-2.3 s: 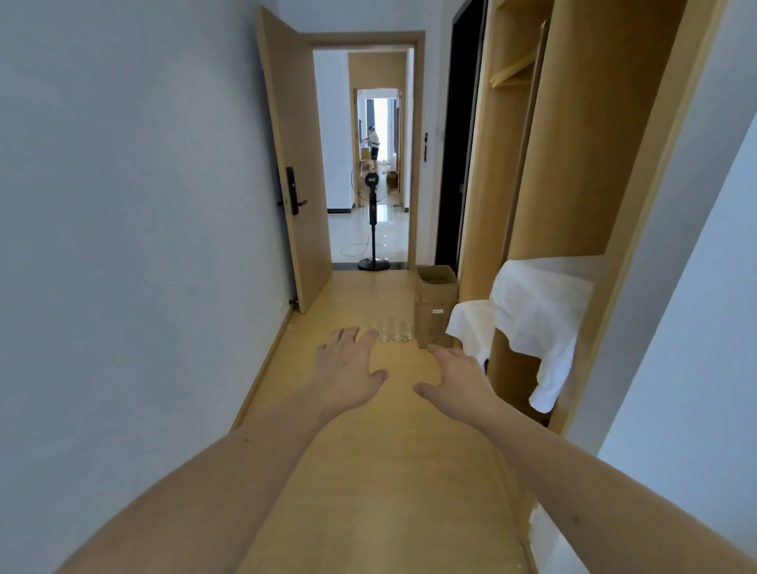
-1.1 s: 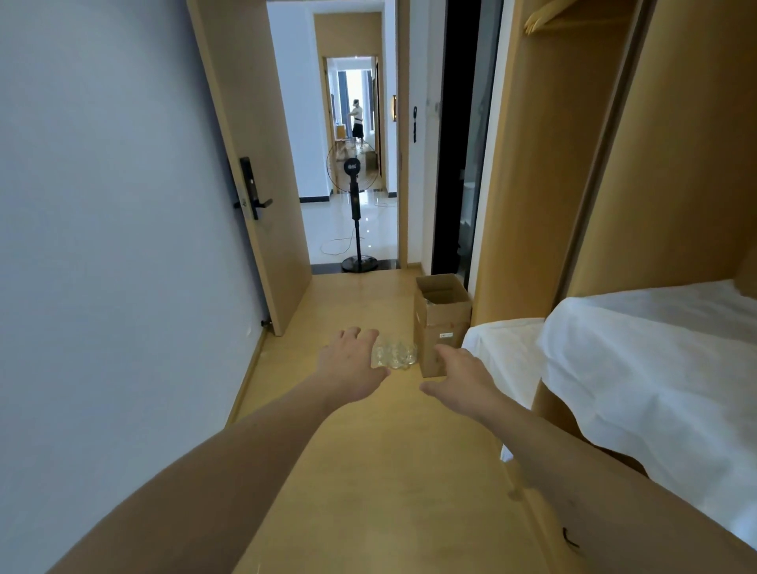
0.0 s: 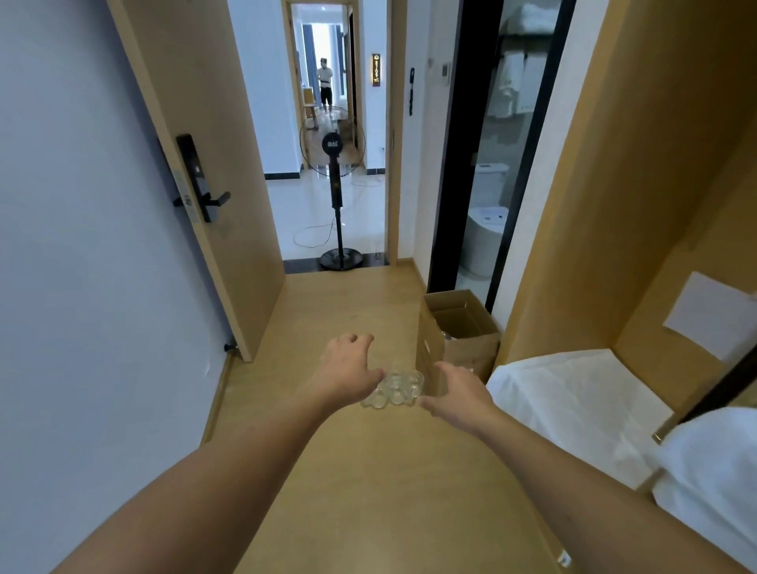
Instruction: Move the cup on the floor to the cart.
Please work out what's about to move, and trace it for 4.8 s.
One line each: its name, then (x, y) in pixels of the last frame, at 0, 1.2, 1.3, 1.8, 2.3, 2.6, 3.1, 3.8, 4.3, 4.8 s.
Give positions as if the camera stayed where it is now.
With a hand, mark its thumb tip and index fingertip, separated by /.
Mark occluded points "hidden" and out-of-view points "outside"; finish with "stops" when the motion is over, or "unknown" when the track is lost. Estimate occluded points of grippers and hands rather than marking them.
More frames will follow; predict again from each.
clear glass mug: (369, 399) (369, 399) (369, 399) (369, 399) (369, 399) (369, 399) (361, 395) (350, 327) (324, 149) (279, 112)
clear glass mug: (381, 400) (381, 400) (381, 400) (381, 400) (381, 400) (381, 400) (380, 399) (375, 321) (362, 162) (331, 117)
left hand: (385, 366)/(368, 333) (380, 299)/(367, 288) (376, 297)/(363, 287) (355, 299)/(347, 296) (353, 365)/(346, 367) (360, 393)/(356, 394) (363, 395)/(364, 394) (350, 301)/(346, 307) (314, 129)/(314, 140) (283, 95)/(289, 103)
right hand: (417, 395)/(434, 361) (405, 309)/(414, 299) (399, 305)/(408, 295) (371, 304)/(382, 306) (366, 373)/(374, 379) (362, 400)/(362, 402) (363, 397)/(361, 396) (365, 314)/(368, 316) (350, 162)/(352, 162) (333, 125)/(331, 123)

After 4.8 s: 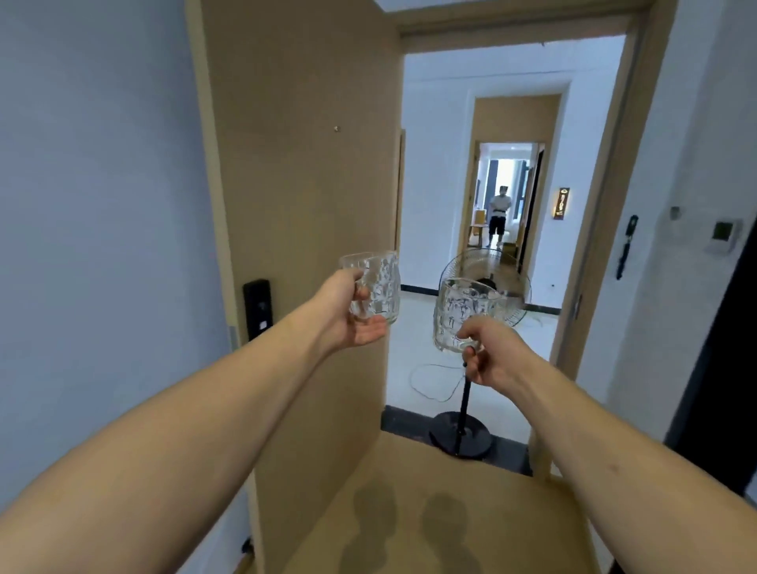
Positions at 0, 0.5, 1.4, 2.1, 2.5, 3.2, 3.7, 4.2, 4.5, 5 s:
clear glass mug: (373, 286) (170, 334) hidden hidden hidden hidden hidden hidden hidden hidden
clear glass mug: (464, 315) (304, 329) hidden hidden hidden hidden hidden hidden hidden hidden
left hand: (365, 276)/(367, 296) (147, 324)/(161, 359) unknown
right hand: (460, 341)/(458, 332) (304, 358)/(303, 353) unknown

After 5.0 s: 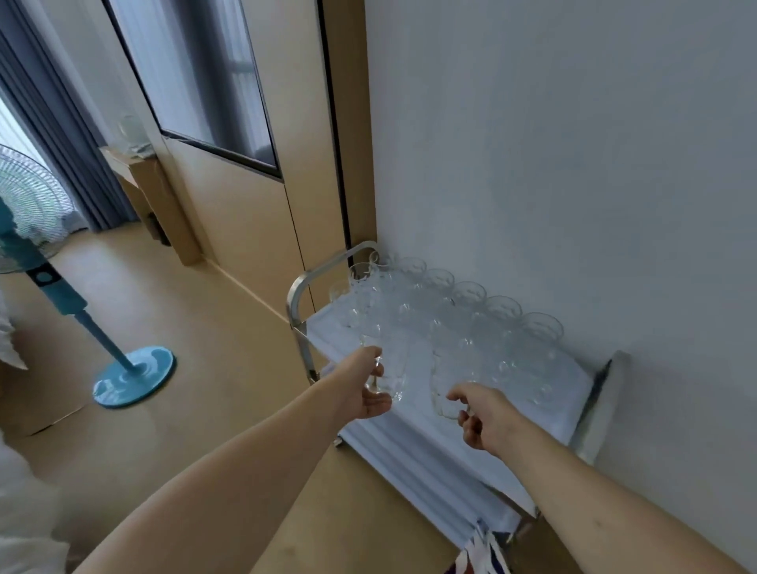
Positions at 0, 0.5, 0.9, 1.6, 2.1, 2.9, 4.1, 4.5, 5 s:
clear glass mug: (384, 365) (387, 354) (392, 343) (404, 338) (405, 328) (403, 317) hidden hidden hidden
clear glass mug: (457, 383) (446, 376) (439, 365) (441, 359) (438, 352) (437, 340) hidden hidden hidden
left hand: (381, 355)/(382, 376) (386, 350)/(386, 370) (393, 354)/(394, 368) (407, 357)/(406, 365) (411, 346)/(409, 353) (405, 335)/(398, 346) outside unknown
right hand: (450, 402)/(453, 403) (436, 400)/(442, 402) (434, 397)/(436, 395) (431, 377)/(446, 386) (430, 370)/(445, 374) (428, 362)/(463, 365) unknown

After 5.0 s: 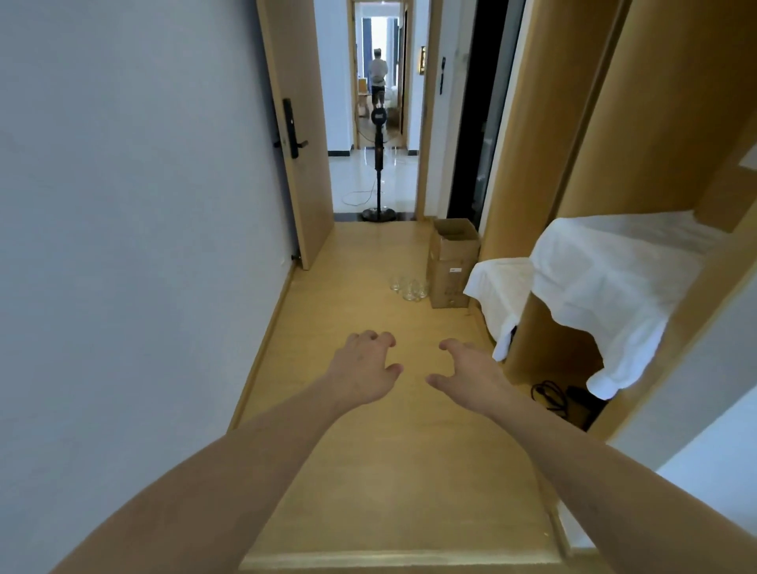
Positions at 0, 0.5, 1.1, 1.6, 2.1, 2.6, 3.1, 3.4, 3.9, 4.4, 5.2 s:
clear glass mug: (409, 292) (409, 292) (409, 292) (409, 292) (409, 292) (409, 292) (409, 292) (409, 292) (409, 292) (409, 291) (400, 210)
clear glass mug: (421, 289) (421, 289) (421, 289) (421, 289) (421, 289) (421, 289) (421, 289) (421, 289) (421, 289) (423, 288) (416, 215)
left hand: (400, 362)/(391, 339) (361, 282)/(357, 267) (419, 245)/(411, 237) (415, 229)/(408, 224) (392, 220)/(386, 219) (395, 215)/(390, 216) (407, 216)/(402, 219) (408, 229)/(405, 232) (411, 280)/(408, 284) (418, 294)/(420, 290) (405, 205)/(403, 205)
right hand: (423, 372)/(439, 341) (387, 310)/(405, 288) (434, 261)/(445, 251) (429, 240)/(438, 234) (404, 230)/(414, 229) (405, 225)/(414, 226) (417, 227)/(423, 231) (417, 240)/(422, 245) (415, 278)/(420, 283) (416, 291)/(415, 292) (415, 209)/(414, 210)

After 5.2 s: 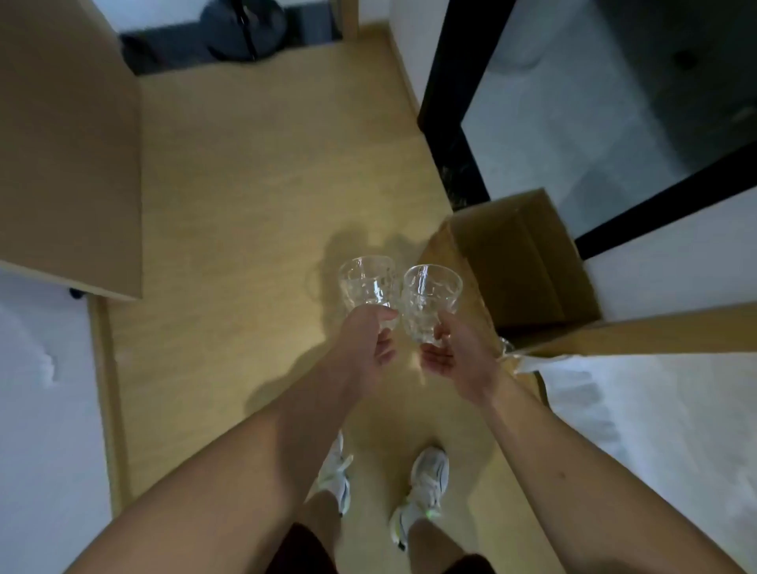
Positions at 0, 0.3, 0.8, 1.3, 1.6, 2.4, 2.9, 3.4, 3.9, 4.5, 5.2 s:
clear glass mug: (368, 285) (222, 19) hidden hidden hidden hidden hidden hidden hidden hidden hidden
clear glass mug: (431, 299) (384, 60) hidden hidden hidden hidden hidden hidden hidden hidden hidden
left hand: (397, 319)/(390, 320) (195, 11)/(201, 52) unknown
right hand: (435, 313)/(438, 334) (410, 64)/(408, 108) unknown

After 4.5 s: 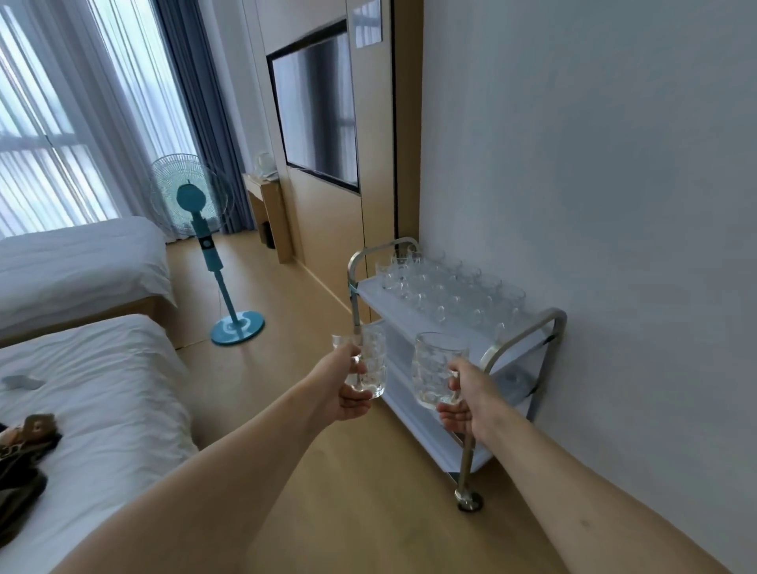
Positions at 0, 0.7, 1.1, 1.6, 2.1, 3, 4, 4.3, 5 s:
clear glass mug: (361, 361) (406, 301) (417, 293) (426, 299) (451, 304) (461, 307) (442, 283) hidden hidden
clear glass mug: (439, 369) (457, 314) (455, 314) (448, 315) (470, 315) (483, 318) (459, 292) hidden hidden
left hand: (362, 353)/(366, 374) (406, 296)/(408, 311) (420, 294)/(417, 306) (429, 316)/(425, 324) (446, 326)/(447, 335) (465, 331)/(463, 338) (472, 312)/(491, 306) (484, 325)/(515, 317) outside
right hand: (448, 365)/(449, 386) (463, 315)/(459, 328) (463, 319)/(457, 330) (459, 336)/(449, 341) (470, 342)/(458, 346) (484, 345)/(476, 347) (471, 331)/(501, 337) (484, 356)/(522, 369) outside

